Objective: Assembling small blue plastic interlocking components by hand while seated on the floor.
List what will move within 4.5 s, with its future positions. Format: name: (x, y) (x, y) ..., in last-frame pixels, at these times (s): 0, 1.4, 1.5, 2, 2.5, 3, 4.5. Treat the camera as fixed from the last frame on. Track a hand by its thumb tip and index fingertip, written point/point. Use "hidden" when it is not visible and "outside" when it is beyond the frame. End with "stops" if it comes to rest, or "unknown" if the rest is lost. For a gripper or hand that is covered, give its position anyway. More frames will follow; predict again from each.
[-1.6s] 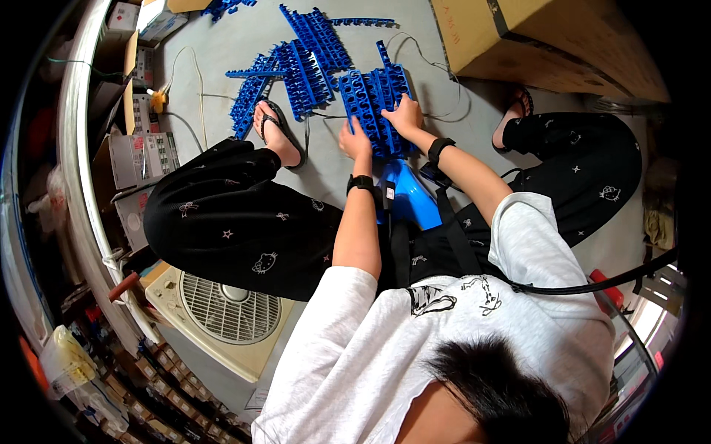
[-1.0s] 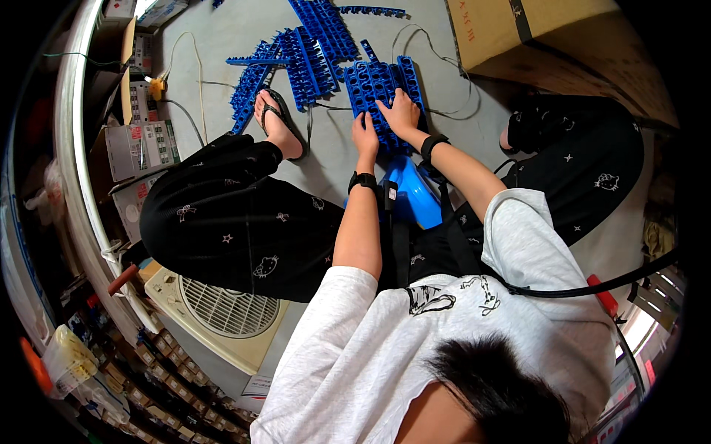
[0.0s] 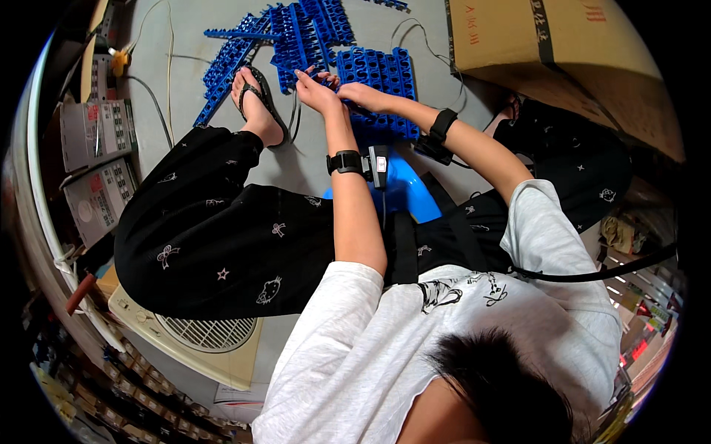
blue perforated plastic strip: hidden (308, 48) (298, 54) (318, 62) (360, 77) (361, 80) (357, 74)
left hand: (291, 71)/(313, 68) (291, 88)/(308, 86) (289, 89)/(306, 87) (303, 78)/(318, 77) (324, 60)/(337, 62) (323, 58)/(334, 57) (340, 56)/(347, 57)
right hand: (335, 95)/(337, 101) (295, 47)/(303, 46) (296, 39)/(301, 44) (347, 71)/(348, 65) (377, 87)/(378, 88) (375, 80)/(368, 84) (370, 87)/(372, 93)

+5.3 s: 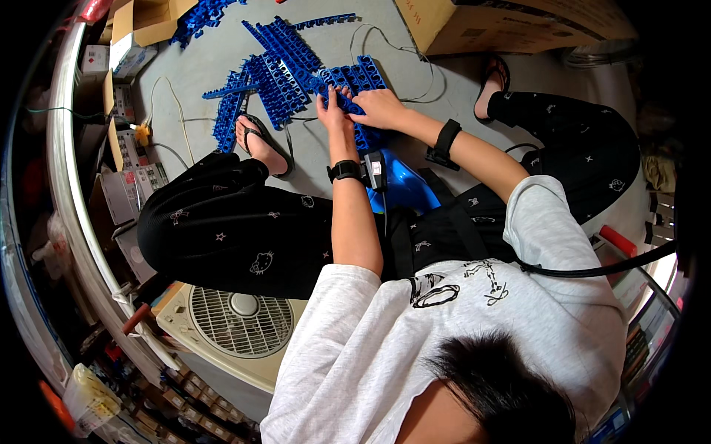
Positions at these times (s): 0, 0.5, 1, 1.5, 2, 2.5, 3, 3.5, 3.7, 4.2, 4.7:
blue perforated plastic strip: (338, 98) (343, 109) (343, 111) (340, 110) (339, 110) (336, 110) (336, 108) (338, 119) hidden hidden hidden
blue perforated plastic strip: hidden hidden hidden hidden hidden hidden hidden hidden (296, 83) (291, 92) (299, 68)
left hand: (329, 84)/(328, 85) (347, 94)/(342, 93) (327, 115)/(322, 118) (340, 122)/(333, 123) (341, 122)/(333, 123) (340, 123)/(332, 123) (340, 119)/(330, 120) (343, 113)/(332, 118) (355, 109)/(343, 117) (340, 122)/(333, 126) (306, 108)/(308, 103)
right hand: (351, 115)/(357, 99) (359, 124)/(367, 107) (371, 107)/(385, 101) (365, 108)/(379, 102) (368, 108)/(381, 103) (362, 108)/(376, 106) (358, 107)/(378, 105) (318, 83)/(329, 75) (306, 94)/(310, 82) (282, 100)/(301, 86) (293, 72)/(307, 68)

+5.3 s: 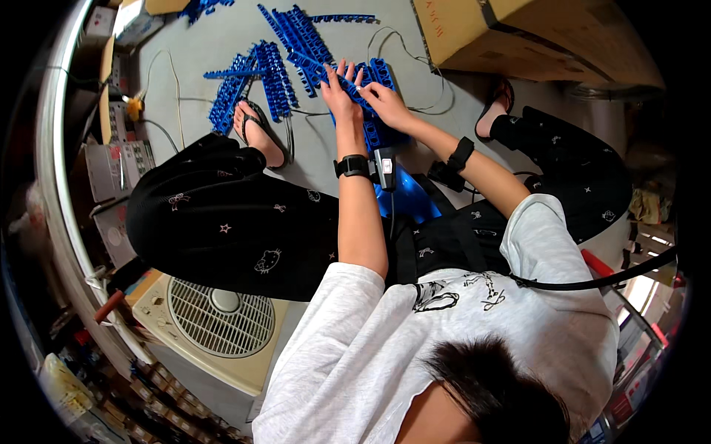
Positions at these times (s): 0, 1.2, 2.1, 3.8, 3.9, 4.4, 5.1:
blue perforated plastic strip: (336, 80) (332, 93) (364, 111) (363, 102) (365, 102) (366, 104) hidden
left hand: (328, 66)/(327, 62) (320, 77)/(321, 71) (353, 95)/(367, 99) (358, 107)/(327, 110) (361, 106)/(328, 111) (389, 110)/(334, 112) (399, 118)/(344, 107)
right hand: (359, 88)/(363, 93) (354, 96)/(352, 103) (384, 98)/(389, 106) (390, 111)/(403, 108) (391, 111)/(403, 108) (393, 110)/(400, 108) (379, 27)/(388, 28)

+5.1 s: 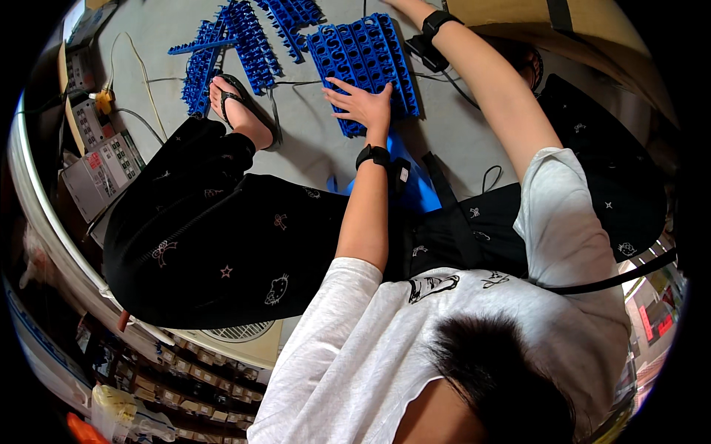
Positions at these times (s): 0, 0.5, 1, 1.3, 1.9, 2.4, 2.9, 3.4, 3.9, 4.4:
blue perforated plastic strip: hidden hidden hidden hidden hidden hidden hidden hidden outside (317, 45)
left hand: (389, 85)/(327, 79) (376, 89)/(314, 86) unknown
right hand: outside (366, 26)/(376, 31) (374, 63)/(381, 55) (374, 65)/(380, 58) (373, 64)/(382, 56) (370, 43)/(384, 41) (297, 9)/(314, 0) (284, 11)/(297, 6) outside (351, 58)/(357, 70)

